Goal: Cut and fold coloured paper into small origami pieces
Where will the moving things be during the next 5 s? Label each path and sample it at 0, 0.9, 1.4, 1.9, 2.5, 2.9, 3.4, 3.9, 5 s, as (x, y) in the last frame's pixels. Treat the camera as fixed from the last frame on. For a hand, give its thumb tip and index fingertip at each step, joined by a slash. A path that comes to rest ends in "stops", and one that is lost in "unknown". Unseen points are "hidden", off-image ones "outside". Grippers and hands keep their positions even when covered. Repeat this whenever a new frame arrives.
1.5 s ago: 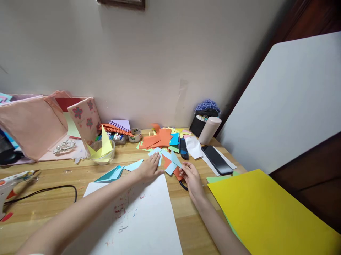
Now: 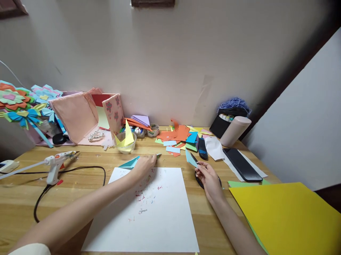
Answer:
light blue origami paper square: (191, 159) (161, 166) (160, 163) (160, 164) (150, 163) (148, 161) (148, 163) (150, 167) (151, 163)
right hand: (198, 164)/(200, 163) (169, 168)/(167, 169) (167, 165)/(166, 167) (168, 167)/(168, 166) (156, 165)/(158, 167) (155, 163)/(156, 165) (155, 165)/(156, 166) stops

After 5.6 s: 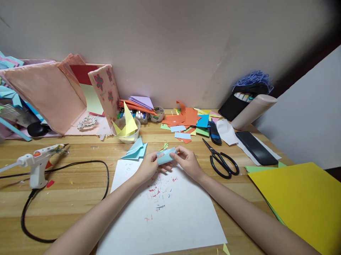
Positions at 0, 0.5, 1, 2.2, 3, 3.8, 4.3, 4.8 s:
light blue origami paper square: (166, 156) (167, 154) (167, 157) (169, 156) (169, 159) (168, 161) (169, 164) (167, 158)
left hand: (169, 158)/(171, 159) (162, 149)/(169, 153) (169, 158)/(169, 160) (169, 158)/(170, 160) (168, 156)/(170, 163) (169, 158)/(168, 162) (169, 160)/(166, 169) (164, 157)/(161, 166)
right hand: (172, 154)/(174, 157) (172, 151)/(176, 156) (170, 155)/(173, 157) (172, 151)/(174, 151) (172, 152)/(176, 149) (171, 153)/(175, 156) (169, 156)/(172, 158) (167, 162)/(170, 163)

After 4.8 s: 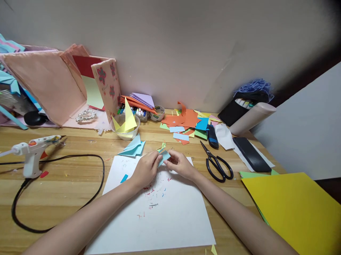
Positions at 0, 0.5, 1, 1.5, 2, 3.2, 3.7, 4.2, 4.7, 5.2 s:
light blue origami paper square: (164, 157) (164, 158) (164, 159) (163, 157) (162, 160) (162, 154) (165, 153) (161, 150) (165, 153) (167, 145)
left hand: (161, 157)/(158, 165) (160, 156)/(158, 165) (161, 157)/(158, 165) (160, 155)/(158, 165) (168, 164)/(161, 169) (165, 155)/(163, 164) (164, 156)/(163, 164) (163, 153)/(163, 162) (162, 158)/(158, 164) (160, 152)/(162, 156)
right hand: (164, 161)/(166, 163) (163, 166)/(164, 163) (166, 162)/(168, 164) (172, 150)/(172, 154) (167, 156)/(171, 160) (168, 153)/(172, 156) (165, 160)/(166, 159) (176, 145)/(177, 147) (166, 157)/(170, 161) (171, 150)/(168, 151)

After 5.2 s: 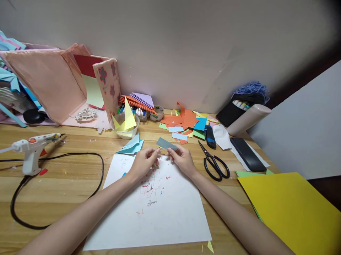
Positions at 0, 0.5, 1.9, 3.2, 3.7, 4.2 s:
light blue origami paper square: (166, 145) (161, 152) (158, 156) (161, 154) stops
left hand: (159, 151)/(161, 155) (161, 151)/(162, 150) (159, 151)/(159, 154) (160, 150)/(164, 160) (164, 157)/(162, 160) (164, 157)/(161, 163)
right hand: (170, 149)/(167, 150) (164, 159)/(156, 154) (168, 156)/(164, 143) (165, 154)/(167, 159) (166, 153)/(172, 160) (166, 154)/(171, 159)

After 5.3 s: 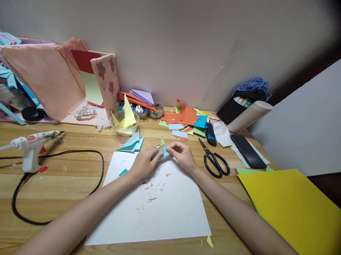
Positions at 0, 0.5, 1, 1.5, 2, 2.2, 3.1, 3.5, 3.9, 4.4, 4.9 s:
left hand: (163, 153)/(157, 162) (161, 152)/(161, 160) (162, 152)/(158, 161) (161, 155)/(160, 158) (160, 151)/(158, 156) (159, 150)/(158, 156) (159, 149)/(157, 154) (161, 149)/(159, 151) (164, 153)/(162, 155) (164, 152)/(161, 157) (161, 150)/(161, 159)
right hand: (167, 149)/(169, 151) (168, 148)/(171, 148) (168, 149)/(172, 146) (167, 151)/(172, 150) (159, 158)/(160, 157) (161, 157)/(161, 158) (171, 144)/(171, 148) (166, 150)/(169, 152) (167, 149)/(172, 150) (165, 150)/(169, 151) (167, 147)/(172, 149)

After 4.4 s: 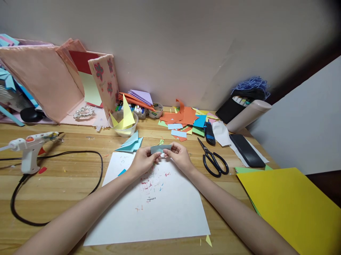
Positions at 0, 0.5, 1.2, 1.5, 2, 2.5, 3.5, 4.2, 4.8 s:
light blue origami paper square: (161, 149) (161, 148) (159, 150) (161, 148) (162, 142) (154, 148) (154, 148) (155, 150) (154, 147)
left hand: (162, 152)/(160, 157) (160, 150)/(160, 159) (159, 156)/(159, 158) (157, 154)/(155, 157) (154, 144)/(157, 148) (154, 143)/(155, 152) (154, 143)/(159, 149) (158, 147)/(158, 152) (156, 146)/(156, 149)
right hand: (163, 150)/(168, 151) (166, 147)/(171, 148) (162, 152)/(165, 154) (162, 150)/(167, 154) (167, 146)/(166, 150) (158, 160)/(156, 146) (162, 155)/(159, 153) (167, 150)/(168, 157) (169, 156)/(157, 149)

